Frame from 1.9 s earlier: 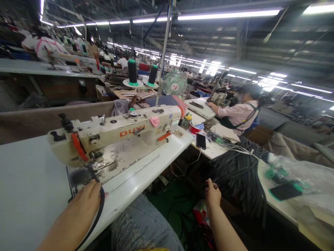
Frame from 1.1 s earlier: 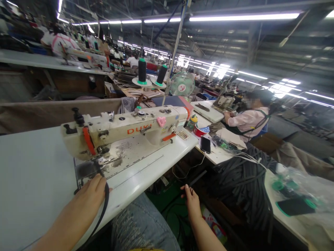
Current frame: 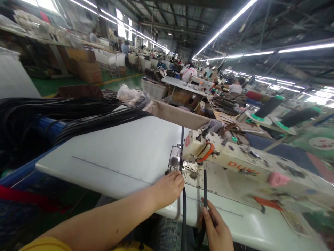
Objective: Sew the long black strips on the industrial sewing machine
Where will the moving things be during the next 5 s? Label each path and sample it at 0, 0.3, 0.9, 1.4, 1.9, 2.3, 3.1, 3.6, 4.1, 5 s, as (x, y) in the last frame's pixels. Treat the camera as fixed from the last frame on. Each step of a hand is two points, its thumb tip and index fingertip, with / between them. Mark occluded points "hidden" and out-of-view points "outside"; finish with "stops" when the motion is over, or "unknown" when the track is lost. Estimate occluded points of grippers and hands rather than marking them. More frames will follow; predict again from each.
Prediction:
long black strip: (184, 194) (182, 169) (181, 162) (181, 147) (181, 140) (182, 137) (183, 136) (183, 136) (180, 136) (151, 141)
long black strip: (205, 194) (204, 193) (203, 192) (203, 192) (202, 193) (202, 192) (181, 181) (181, 180) (181, 177) (181, 168)
small black thread snips: (212, 216) (212, 214) (213, 215) (212, 215) (212, 215) (210, 215) (187, 202) (186, 199) (190, 197) (164, 173)
left hand: (179, 186)/(184, 180) (180, 186)/(184, 180) (180, 186)/(184, 179) (183, 186)/(184, 179) (176, 179)/(182, 173) (173, 176)/(182, 170) unknown
right hand: (203, 207)/(202, 200) (203, 205)/(202, 199) (202, 205)/(201, 200) (202, 205)/(201, 200) (201, 204)/(200, 200) (201, 204)/(198, 199) (182, 197)/(181, 186) (181, 194)/(181, 184) (185, 191)/(185, 182) (166, 169)/(160, 176)

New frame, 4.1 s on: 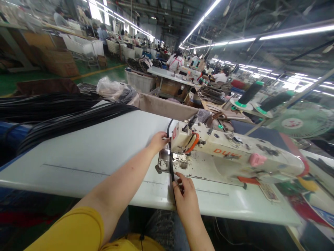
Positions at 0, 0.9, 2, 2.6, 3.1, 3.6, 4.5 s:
long black strip: (169, 128) (137, 136) (124, 131) outside outside hidden hidden
long black strip: (172, 169) (171, 161) (170, 154) (170, 152) (170, 153) (170, 152) (171, 157)
small black thread snips: (181, 186) (154, 167) (173, 183) (174, 182) (174, 182) (175, 182) (173, 186)
left hand: (169, 139)/(168, 140) (142, 159)/(140, 158) (96, 152)/(99, 149) outside outside outside (166, 176)/(173, 166)
right hand: (176, 182)/(176, 173) (155, 164)/(150, 171) (173, 182)/(173, 170) (171, 181)/(173, 170) (171, 180)/(174, 169) (172, 180)/(174, 169) (172, 184)/(173, 172)

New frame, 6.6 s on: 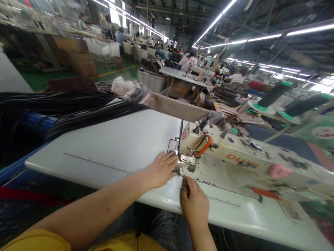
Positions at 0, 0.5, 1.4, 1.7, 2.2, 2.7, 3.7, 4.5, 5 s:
long black strip: (181, 134) (182, 129) (171, 128) (170, 129) (166, 132) (170, 134) (153, 145) (169, 192) (171, 190)
small black thread snips: (187, 188) (186, 188) (186, 188) (186, 188) (185, 187) (184, 188) outside outside outside
left hand: (177, 173)/(179, 161) (174, 156)/(179, 154) (174, 154)/(175, 155) (174, 155)/(175, 156) (172, 159)/(175, 159) (175, 166)/(177, 165) (176, 180)/(176, 175) stops
right hand: (187, 186)/(185, 178) (188, 187)/(185, 179) (188, 189)/(185, 181) (188, 189)/(185, 181) (188, 189)/(184, 181) (188, 190)/(184, 183) outside outside outside

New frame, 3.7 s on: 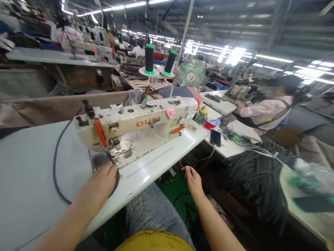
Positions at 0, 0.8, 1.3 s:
long black strip: (54, 171) (117, 190) (118, 186)
long black strip: hidden (258, 176) (227, 181)
small black thread snips: (189, 171) (247, 182) (215, 192)
right hand: (187, 166)/(182, 170) (236, 174)/(238, 179) (208, 185)/(209, 188)

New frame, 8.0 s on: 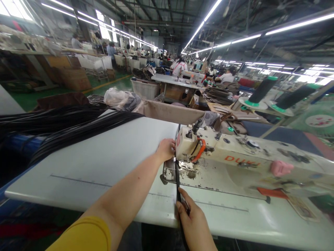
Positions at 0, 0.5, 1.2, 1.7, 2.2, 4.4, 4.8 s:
long black strip: (177, 132) (167, 134) (146, 138) (137, 143) (136, 147) hidden hidden
long black strip: (178, 185) (177, 180) (176, 171) (176, 171) (176, 163) hidden (178, 168)
small black thread snips: (185, 204) (175, 192) (162, 174) (150, 172) (177, 184) hidden hidden

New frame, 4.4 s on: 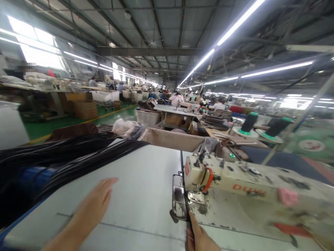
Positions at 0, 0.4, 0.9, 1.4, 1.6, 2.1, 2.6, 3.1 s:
long black strip: hidden (187, 202) (186, 198) (189, 215) (187, 202) (186, 192) (183, 165) (183, 162)
left hand: (111, 190)/(117, 180) (175, 222)/(183, 207) (183, 222)/(188, 210) (185, 225)/(190, 209) (186, 227)/(190, 209) (186, 227)/(189, 210) (183, 214)/(186, 201) (184, 211)/(186, 200)

